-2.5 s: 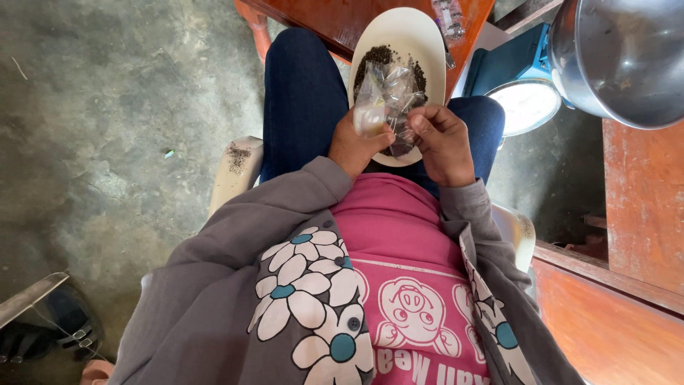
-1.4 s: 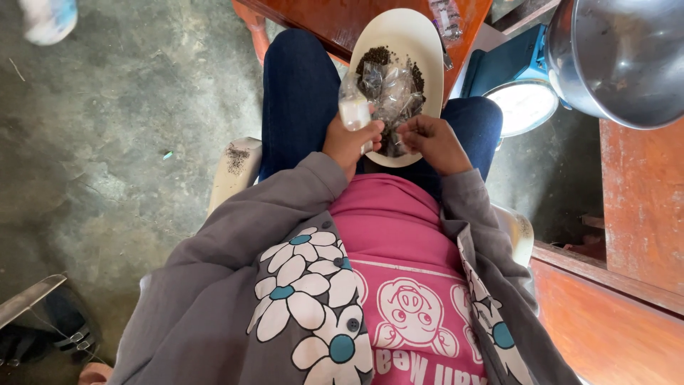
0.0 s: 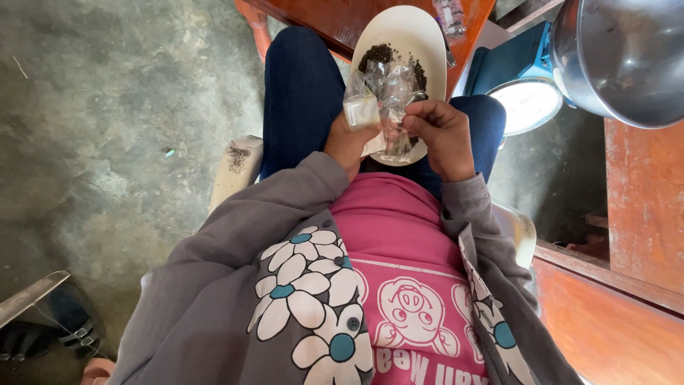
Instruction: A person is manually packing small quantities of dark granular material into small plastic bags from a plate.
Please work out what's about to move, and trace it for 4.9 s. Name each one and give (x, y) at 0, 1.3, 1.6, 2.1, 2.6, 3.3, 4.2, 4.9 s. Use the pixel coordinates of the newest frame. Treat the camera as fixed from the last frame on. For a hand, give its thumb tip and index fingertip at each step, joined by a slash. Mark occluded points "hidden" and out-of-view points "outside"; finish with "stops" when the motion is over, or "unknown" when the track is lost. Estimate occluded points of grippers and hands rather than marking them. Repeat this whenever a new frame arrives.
small clear plastic bag: (395, 130) (396, 141) (396, 141) (398, 136) (389, 144) (387, 107) (394, 140) (396, 143)
left hand: (387, 123)/(376, 105) (398, 141)/(388, 118) (397, 136)/(388, 121) (395, 132)/(386, 113) (391, 136)/(382, 111) (385, 127)/(378, 112) (395, 130)/(380, 113) (397, 126)/(383, 112)
right hand: (404, 120)/(408, 108) (400, 125)/(412, 119) (402, 122)/(405, 118) (408, 114)/(409, 106) (390, 137)/(389, 126) (390, 101)/(389, 101) (400, 131)/(404, 132) (409, 133)/(412, 132)

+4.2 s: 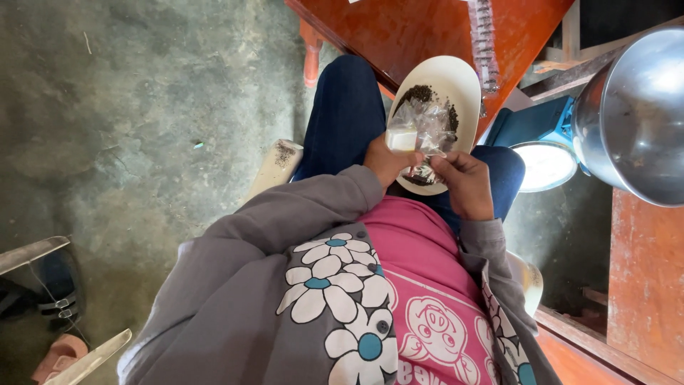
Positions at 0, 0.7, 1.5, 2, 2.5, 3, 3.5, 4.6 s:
white pack of small plastic bags: (402, 138) (401, 137) (416, 146) (412, 145) (392, 138) (401, 142) (407, 135) (435, 135)
small clear plastic bag: (424, 166) (426, 168) (435, 166) (431, 168) (438, 141) (433, 126) hidden hidden
left hand: (426, 158)/(414, 141) (430, 154)/(418, 140) (435, 171)/(428, 153) (430, 166)/(422, 151) (414, 151)/(406, 139) (424, 153)/(415, 141) (410, 116)/(424, 115) (435, 145)/(433, 96)
right hand: (433, 158)/(437, 159) (441, 161)/(443, 161) (445, 154)/(447, 159) (444, 154)/(448, 162) (452, 139)/(456, 137) (436, 128)/(447, 114) (418, 158)/(417, 156) (442, 155)/(443, 145)

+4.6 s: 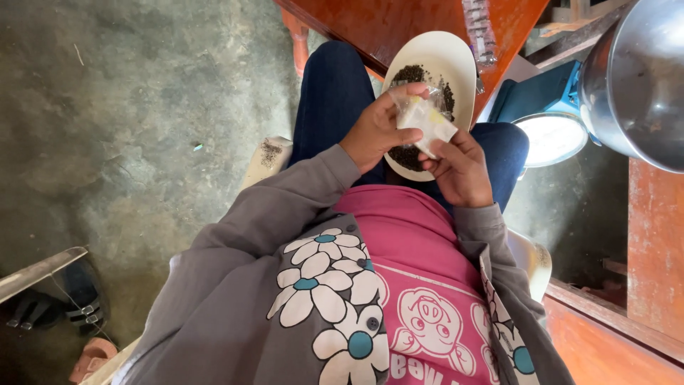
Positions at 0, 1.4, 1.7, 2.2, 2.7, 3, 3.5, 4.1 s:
white pack of small plastic bags: (425, 123) (427, 140) (424, 134) (407, 124) (411, 130) (409, 127) (413, 133) (413, 136)
small clear plastic bag: hidden (459, 134) (473, 144) (440, 142) (431, 151) (428, 156) (431, 162) (437, 163)
left hand: (425, 134)/(419, 82) (421, 148)/(425, 116) (419, 146)/(422, 109) (424, 149)/(417, 129) (426, 149)/(423, 122) (425, 152)/(422, 124) (427, 162)/(425, 134) (432, 167)/(430, 133)
right hand: (434, 143)/(435, 133) (455, 147)/(461, 138) (494, 138)/(501, 135) (433, 157)/(452, 128) (446, 142)/(448, 142) (441, 145)/(442, 146) (431, 155)/(441, 152) (444, 149)/(450, 148)

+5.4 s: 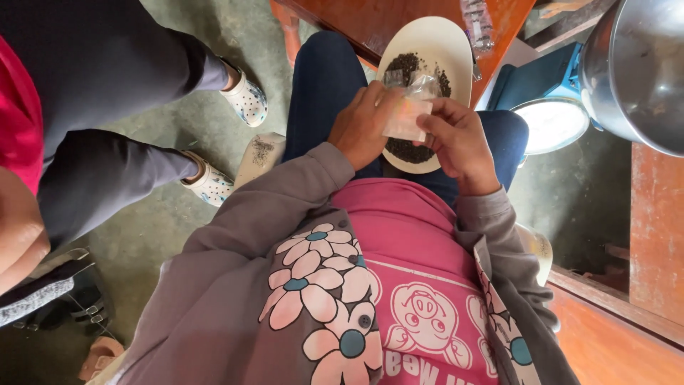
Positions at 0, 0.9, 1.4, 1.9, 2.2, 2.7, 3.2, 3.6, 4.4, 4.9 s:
white pack of small plastic bags: (406, 118) (411, 114) (417, 109) (421, 114) (428, 113) (424, 110) (413, 124) (423, 109) (411, 118) (420, 114)
left hand: (387, 118)/(402, 91) (404, 115)/(393, 90) (397, 97)/(402, 93) (395, 94)/(405, 98) (397, 99)/(401, 97) (413, 134)/(412, 103) (395, 106)/(404, 77) (403, 112)/(400, 82) (404, 113)/(393, 98) (404, 108)/(395, 81)
right hand: (421, 117)/(419, 108) (429, 123)/(431, 114) (436, 123)/(448, 109) (436, 131)/(455, 123) (444, 132)/(460, 129) (443, 125)/(462, 123) (431, 146)/(433, 146) (432, 134)/(448, 129) (426, 135)/(438, 137) (429, 136)/(444, 133)

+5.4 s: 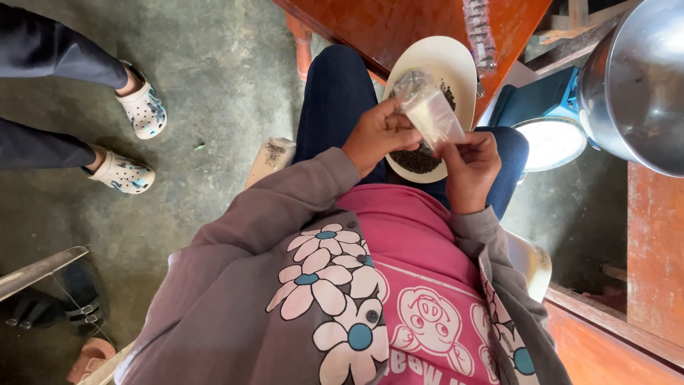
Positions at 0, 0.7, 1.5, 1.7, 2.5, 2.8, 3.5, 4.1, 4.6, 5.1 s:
white pack of small plastic bags: (433, 118) (429, 116) (418, 125) (421, 125) (415, 125) (409, 108) (421, 129) (426, 146) (410, 124) (405, 138)
left hand: (421, 134)/(414, 102) (396, 89)/(405, 90) (399, 92)/(401, 90) (393, 89)/(398, 82) (431, 141)/(437, 112) (392, 84)/(413, 82) (414, 109)/(432, 99) (408, 157)/(417, 162) (420, 160)/(427, 145) (421, 146)/(428, 142)
right hand: (442, 140)/(454, 140) (439, 142)/(454, 138) (434, 146)/(447, 139) (436, 146)/(452, 138) (430, 148)/(441, 146) (436, 139)/(439, 145) (432, 147)/(437, 143) (448, 138)/(451, 132) (433, 134)/(432, 104) (424, 126)/(433, 121)

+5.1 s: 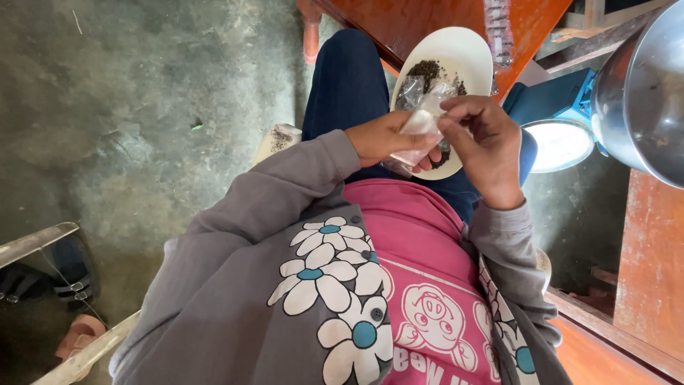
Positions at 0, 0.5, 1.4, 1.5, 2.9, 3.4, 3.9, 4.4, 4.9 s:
white pack of small plastic bags: (419, 133) (424, 139) (393, 85) (397, 86) (439, 125) (434, 144) (445, 135) (439, 133) (439, 122)
small clear plastic bag: hidden hidden hidden hidden hidden (474, 129) (504, 128) (492, 184) (557, 137)
left hand: (435, 142)/(442, 137) (433, 153)/(442, 150) (406, 75)/(425, 82) (403, 69)/(428, 79) (423, 157)/(440, 134) (426, 160)/(435, 145) (426, 152)/(434, 143) (426, 148)/(434, 135) (419, 133)/(427, 121)
right hand: (442, 121)/(451, 116) (452, 123)/(454, 128) (495, 110)/(495, 105) (475, 115)/(476, 111) (484, 122)/(493, 93) (482, 128)/(468, 130) (523, 128)/(523, 129) (480, 152)/(483, 129) (597, 132)/(589, 139)

